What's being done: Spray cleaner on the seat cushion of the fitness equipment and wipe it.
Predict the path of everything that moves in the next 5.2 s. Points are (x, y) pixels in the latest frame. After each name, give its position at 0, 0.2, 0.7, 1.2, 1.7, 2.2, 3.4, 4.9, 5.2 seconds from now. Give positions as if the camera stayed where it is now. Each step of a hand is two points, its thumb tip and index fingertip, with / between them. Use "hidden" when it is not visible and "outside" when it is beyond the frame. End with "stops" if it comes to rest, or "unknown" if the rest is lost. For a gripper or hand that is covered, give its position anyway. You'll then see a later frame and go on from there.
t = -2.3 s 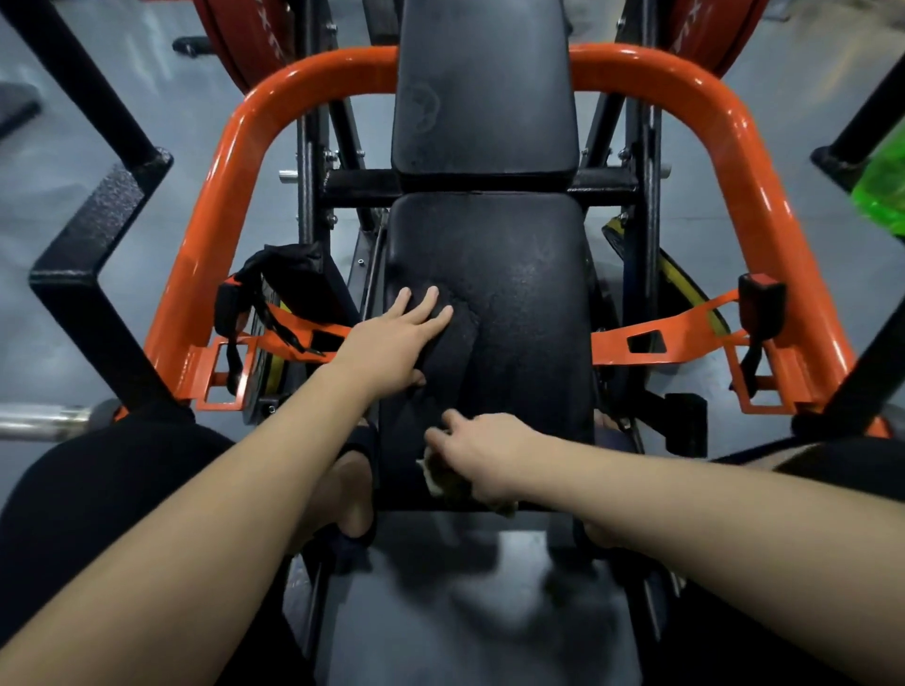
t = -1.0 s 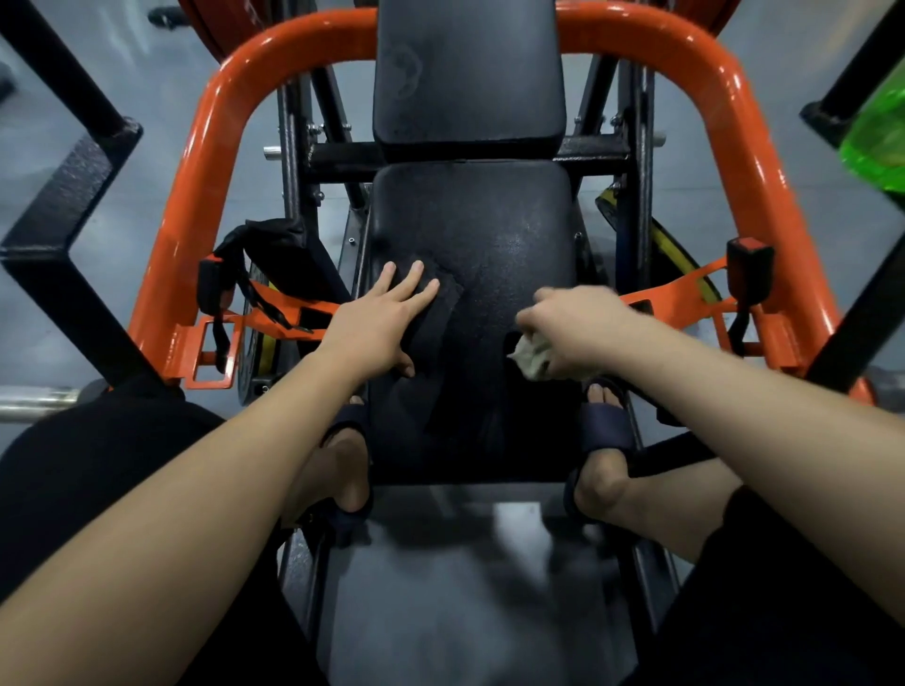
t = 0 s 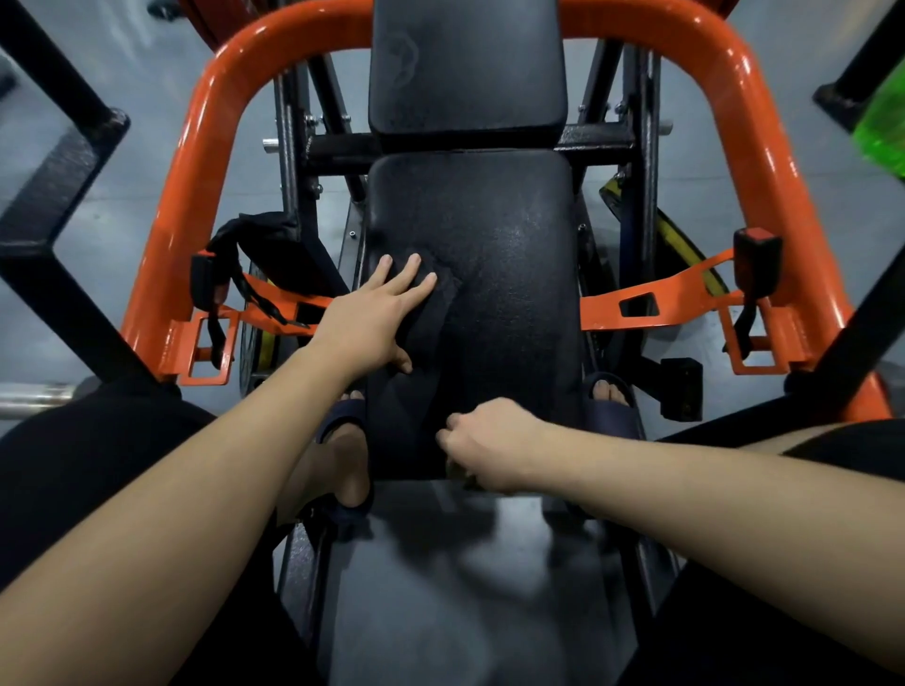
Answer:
light green cloth: (461, 474) (419, 487) (568, 293) (587, 554) (584, 374) (585, 385) (571, 267) (492, 310) (549, 307)
left hand: (409, 365)/(432, 263) (410, 364)/(433, 262) (411, 365)/(434, 262) (412, 367)/(436, 263) (411, 367)/(436, 262) (410, 365)/(436, 261) (409, 364)/(435, 261) (398, 360)/(433, 268) (409, 367)/(339, 262)
right hand: (470, 454)/(454, 439) (444, 479)/(403, 451) (581, 304)/(581, 273) (561, 562)/(561, 527) (564, 356)/(580, 336) (586, 347)/(586, 334) (581, 263)/(597, 269) (475, 304)/(480, 285) (523, 301)/(536, 277)

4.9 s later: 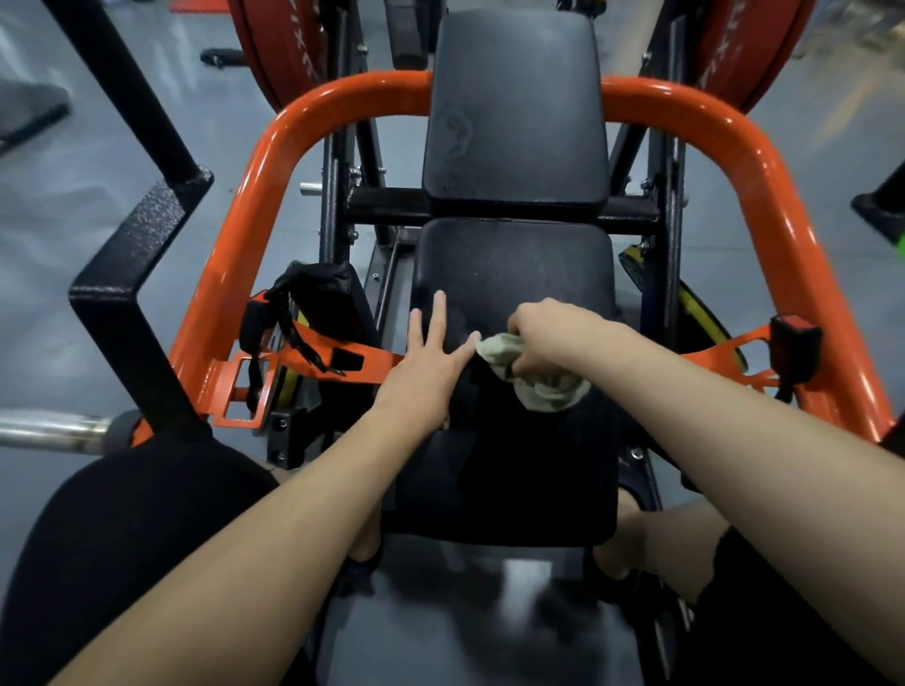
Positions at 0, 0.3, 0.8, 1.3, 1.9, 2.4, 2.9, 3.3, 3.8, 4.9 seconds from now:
light green cloth: (534, 376) (594, 379) (435, 297) (498, 345) (418, 318) (405, 331) (541, 300) (446, 298) (407, 335) (445, 444)
left hand: (435, 417)/(477, 329) (445, 425)/(386, 317) (450, 420)/(411, 389) (454, 421)/(410, 417) (451, 422)/(420, 400) (449, 418)/(389, 382) (467, 443)/(381, 373) (467, 440)/(389, 372) (471, 449)/(444, 400) (386, 365)/(435, 317)
right hand: (518, 368)/(523, 350) (568, 371)/(582, 348) (385, 330)/(370, 321) (519, 346)/(494, 336) (408, 320)/(413, 296) (404, 349)/(409, 310) (552, 315)/(558, 281) (423, 318)/(416, 289) (397, 376)/(389, 360) (462, 466)/(448, 440)

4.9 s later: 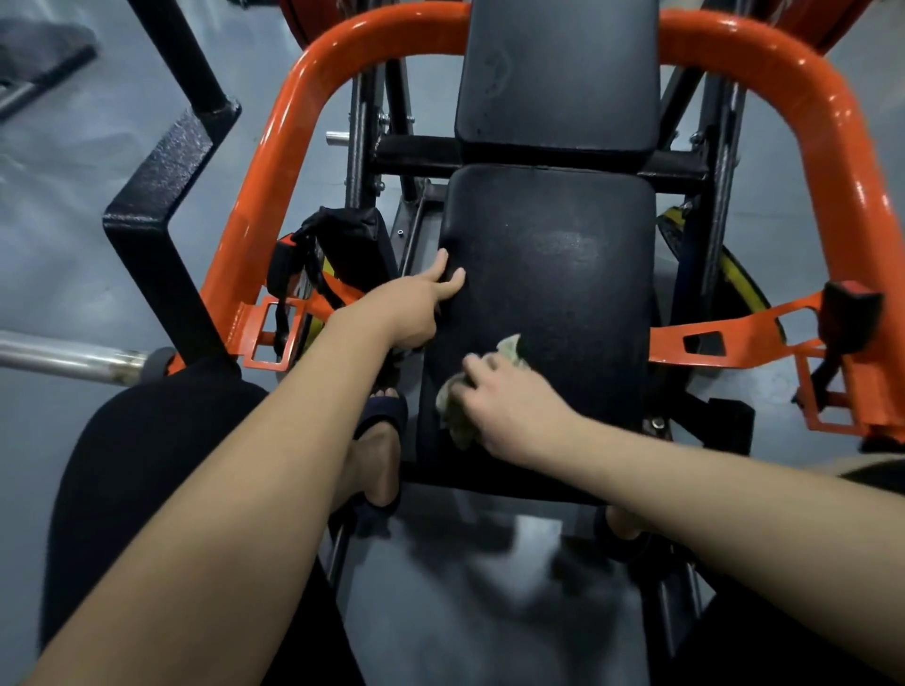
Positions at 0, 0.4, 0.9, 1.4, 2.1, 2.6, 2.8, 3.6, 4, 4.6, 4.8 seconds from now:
light green cloth: (468, 396) (476, 465) (495, 426) (384, 429) (499, 448) (457, 342) (436, 355) (470, 319) (416, 457) (476, 320) (458, 340)
left hand: (412, 315)/(463, 268) (453, 359)/(460, 265) (454, 361)/(465, 265) (455, 314)/(469, 265) (442, 309)/(471, 269) (456, 280)/(472, 266) (451, 275)/(468, 265) (462, 285)/(471, 265) stops
right hand: (484, 419)/(471, 393) (474, 449)/(451, 445) (499, 427)/(482, 408) (382, 428)/(371, 422) (480, 449)/(495, 418) (439, 353)/(436, 324) (389, 395)/(387, 374) (494, 330)/(485, 312) (439, 453)/(420, 420) (503, 337)/(503, 310) (480, 377)/(489, 324)

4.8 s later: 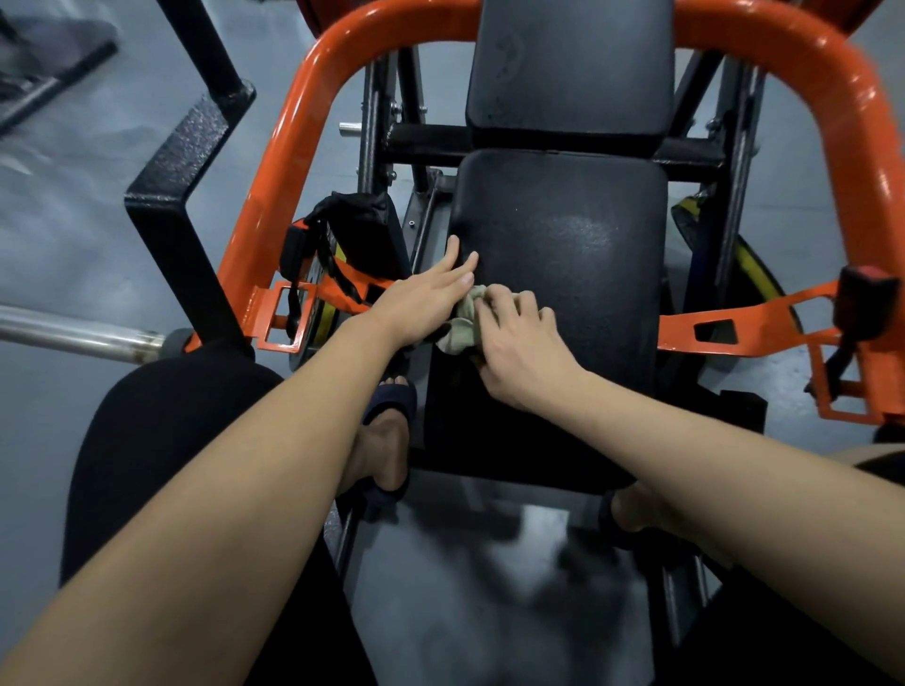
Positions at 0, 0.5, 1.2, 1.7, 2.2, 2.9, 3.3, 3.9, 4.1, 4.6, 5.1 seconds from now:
light green cloth: (465, 324) (450, 425) (432, 447) (445, 390) (547, 335) (591, 478) (636, 356) (596, 393) (650, 310) (577, 304) (633, 264)
left hand: (470, 273)/(480, 251) (470, 277)/(480, 250) (448, 289)/(473, 265) (464, 278)/(481, 241) (500, 308)/(474, 256) (525, 367)/(477, 255) stops
right hand: (487, 361)/(497, 308) (476, 421)/(472, 417) (451, 465)/(441, 463) (440, 419)/(432, 408) (555, 345)/(544, 334) (587, 508)/(561, 476) (651, 364)/(646, 332) (608, 396)/(598, 365) (662, 311)/(666, 284) (573, 315)/(567, 291) (644, 231)/(634, 212)

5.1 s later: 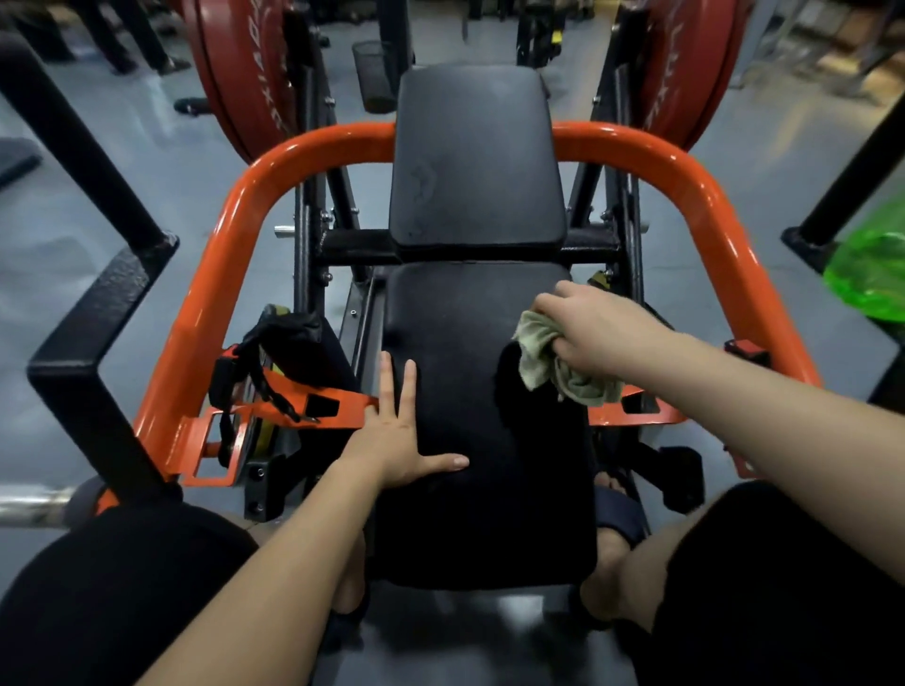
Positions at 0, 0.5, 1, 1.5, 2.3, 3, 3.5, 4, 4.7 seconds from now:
light green cloth: (553, 361) (539, 284) (573, 306) (594, 364) (598, 389) (589, 348) (602, 439) (598, 447) (592, 436)
right hand: (557, 332)/(546, 315) (528, 306)/(552, 257) (568, 322)/(571, 304) (589, 345)/(590, 337) (619, 364)/(598, 367) (591, 358)/(580, 359) (607, 429)/(589, 431) (602, 461)/(600, 459) (599, 442)/(580, 431)

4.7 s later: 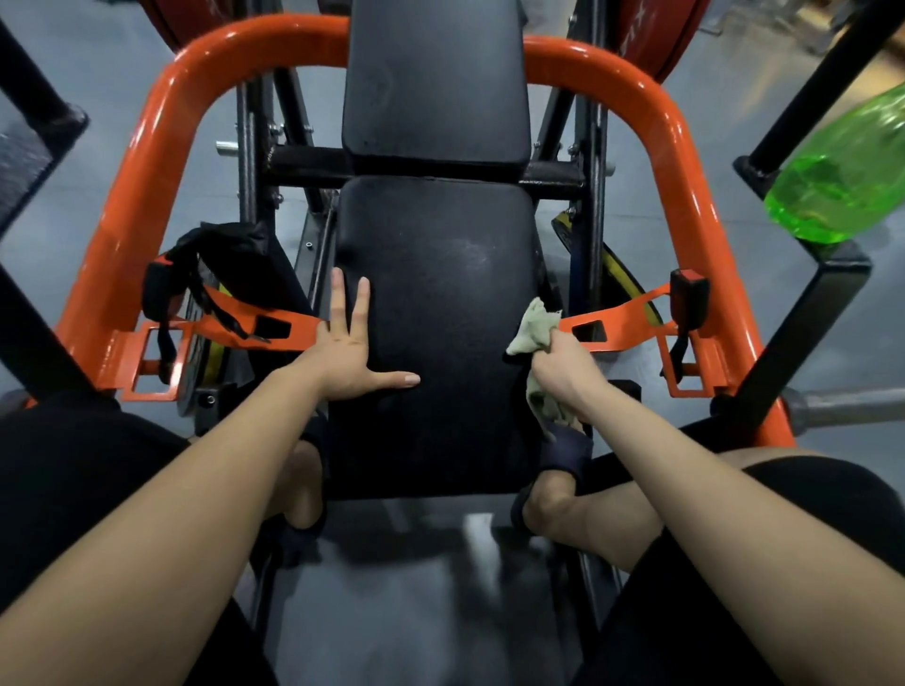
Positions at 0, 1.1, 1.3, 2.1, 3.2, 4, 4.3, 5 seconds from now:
light green cloth: (540, 356) (509, 494) (443, 507) (466, 501) (476, 495) (305, 461) (336, 424) (355, 182)
left hand: (422, 385)/(367, 277) (376, 485)/(388, 490) (402, 499)/(428, 514) (438, 506)/(446, 504) (460, 515)/(463, 503) (297, 457)/(262, 465) (366, 441)/(338, 421) (374, 194)/(345, 181)
right hand: (547, 361)/(530, 352) (514, 514)/(489, 499) (453, 498)/(415, 500) (497, 499)/(503, 489) (519, 495)/(540, 492) (390, 431)/(392, 428) (423, 358)/(421, 424) (440, 338)/(425, 425)

